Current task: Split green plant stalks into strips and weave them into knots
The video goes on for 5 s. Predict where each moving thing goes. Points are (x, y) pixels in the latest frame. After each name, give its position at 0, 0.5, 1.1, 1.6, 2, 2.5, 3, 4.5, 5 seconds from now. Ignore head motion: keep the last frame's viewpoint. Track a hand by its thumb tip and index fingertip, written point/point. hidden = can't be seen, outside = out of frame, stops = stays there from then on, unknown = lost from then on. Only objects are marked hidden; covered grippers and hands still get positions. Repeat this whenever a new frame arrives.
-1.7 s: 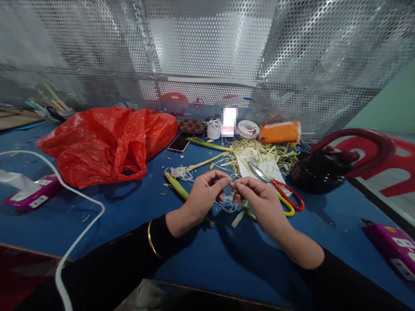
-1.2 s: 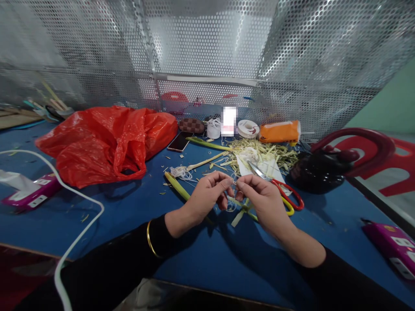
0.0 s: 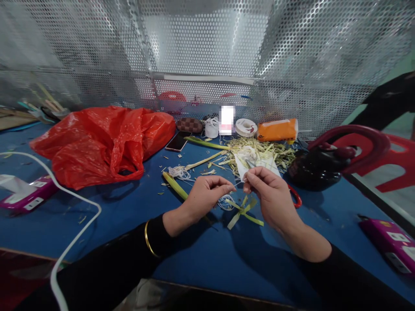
scissors with red and yellow handles: (285, 190) (285, 190) (285, 190) (285, 190) (285, 190) (285, 190) (285, 190) (285, 190) (265, 181)
long piece of white string: (228, 198) (224, 195) (221, 195) (222, 195) (219, 193) (215, 193) (216, 190) (219, 307) (178, 255)
left hand: (235, 187)/(234, 192) (225, 178)/(226, 183) (222, 175)/(223, 180) (223, 174)/(220, 180) (212, 178)/(211, 181) (197, 169)/(197, 171) (195, 172)/(197, 175) (208, 246)/(204, 252) (165, 243)/(182, 247)
right hand: (246, 173)/(248, 180) (263, 164)/(264, 170) (251, 170)/(251, 171) (271, 159)/(273, 170) (305, 147)/(310, 149) (357, 144)/(361, 149) outside (260, 285)/(262, 297) (277, 190)/(275, 181)

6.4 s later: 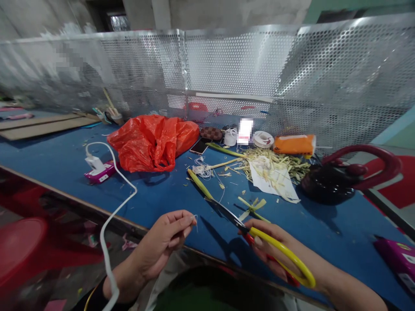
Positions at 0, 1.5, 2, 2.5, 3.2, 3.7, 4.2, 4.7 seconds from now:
scissors with red and yellow handles: (253, 235) (283, 241) (276, 240) (283, 239) (254, 215) (227, 198) (233, 203) (272, 242)
long piece of white string: (196, 221) (342, 215) (348, 217) stops
short piece of white string: hidden hidden hidden hidden (196, 188) (199, 193) (195, 193) (239, 197)
left hand: (196, 215)/(195, 228) (238, 184)/(236, 188) (230, 202)/(224, 203) (218, 188)/(218, 190) (197, 195)/(196, 192) (198, 195)/(198, 203) (194, 190)/(194, 197) (238, 193)/(235, 199)
right hand: (247, 236)/(240, 235) (360, 207)/(355, 201) (304, 256)/(275, 227) (297, 258)/(272, 225) (253, 210)/(248, 222) (218, 188)/(223, 200) (224, 200)/(227, 208) (290, 254)/(271, 232)

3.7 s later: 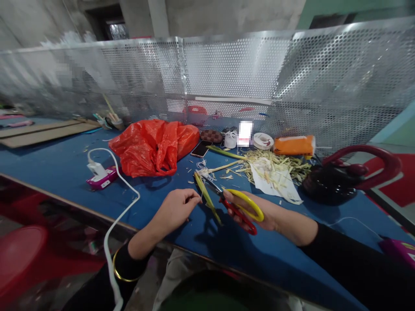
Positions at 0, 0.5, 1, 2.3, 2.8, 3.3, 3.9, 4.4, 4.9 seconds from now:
scissors with red and yellow handles: (230, 201) (237, 206) (276, 245) stops
short piece of white string: (202, 197) (198, 197) (240, 201) (283, 188) (314, 194) (320, 197) (329, 203) (297, 196) (286, 207)
bundle of white string: (204, 171) (204, 171) (204, 171) (206, 156) (200, 152) stops
left hand: (201, 199)/(201, 206) (197, 193)/(197, 201) (241, 195)/(239, 201) (205, 149)/(205, 152) (200, 144)/(197, 141) (221, 159)/(220, 156) (226, 167)/(225, 167) (234, 168)/(234, 169) (248, 207)/(248, 206)
right hand: (221, 191)/(226, 203) (228, 203)/(231, 211) (296, 257)/(275, 235) (289, 183)/(285, 192) (329, 192)/(319, 191) unknown

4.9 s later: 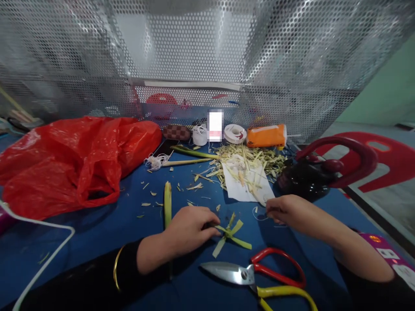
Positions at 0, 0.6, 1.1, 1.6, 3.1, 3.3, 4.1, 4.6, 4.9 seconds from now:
short piece of white string: (263, 216) (262, 221) (256, 225) stops
tapered green stalk: (168, 220) (168, 220) (168, 220) (168, 220) (168, 220) (168, 220) (168, 220) (168, 220) (153, 230)
woven green leaf knot: (229, 234) (222, 223) stops
left hand: (219, 233)/(220, 229) (207, 205)/(211, 205) (182, 184)/(183, 184) (176, 189)/(181, 182) (181, 185)/(180, 182) (181, 185)/(180, 183) (175, 179)/(178, 179) (163, 168)/(166, 169) (174, 197)/(163, 200)
right hand: (272, 214)/(273, 223) (269, 222)/(275, 233) (260, 204)/(258, 208) (248, 206)/(241, 204) (275, 190)/(274, 194) (265, 201)/(267, 203) (264, 196)/(259, 187) (255, 201)/(251, 194) (254, 203)/(249, 196)

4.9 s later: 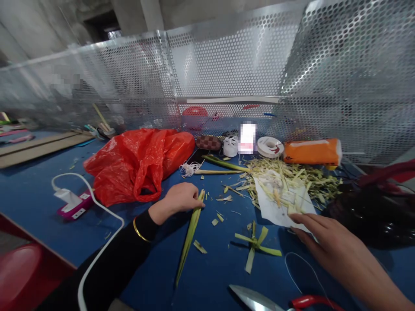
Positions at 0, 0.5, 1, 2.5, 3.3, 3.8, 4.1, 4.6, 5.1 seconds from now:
tapered green stalk: (191, 232) (196, 213) stops
long pale husk strip: (219, 172) (222, 172) (214, 169) (270, 205) (273, 210) (275, 206) (275, 205) (285, 200) (281, 189)
left hand: (206, 203)/(196, 204) (207, 173)/(208, 176) (209, 174)/(207, 178) (266, 220)/(255, 215) (261, 218)/(248, 210) (258, 216)/(246, 208) (257, 214)/(245, 205) (261, 216)/(252, 210) (245, 198)/(242, 196)
right hand: (296, 228)/(289, 218) (290, 227)/(285, 219) (298, 221)/(291, 217) (263, 207)/(262, 205) (278, 196)/(281, 194) (316, 177)/(329, 179) (321, 174)/(330, 175) (283, 190)/(285, 193) (299, 181)/(302, 183)

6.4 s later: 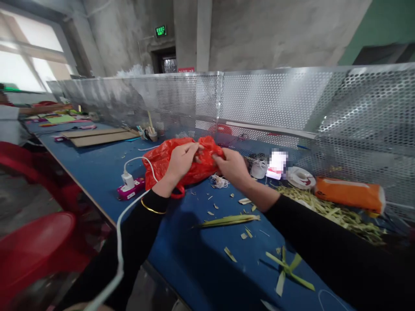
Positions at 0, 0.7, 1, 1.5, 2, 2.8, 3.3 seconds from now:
red plastic bag of stalks: (185, 164) (196, 162) (192, 162) (187, 165) stops
broad yellow-green husk: hidden hidden hidden (214, 166) (285, 227) (299, 214) (296, 219)
left hand: (199, 148)/(203, 157) (193, 158)/(190, 155) (192, 163)/(189, 159) (199, 172)/(200, 173) (301, 213)/(287, 215) (290, 221)/(282, 226) (288, 224)/(281, 229)
right hand: (214, 156)/(214, 161) (231, 165)/(236, 173) (227, 170)/(231, 177) (233, 174)/(234, 175) (304, 219)/(296, 211) (319, 210)/(322, 216) (316, 211)/(316, 214)

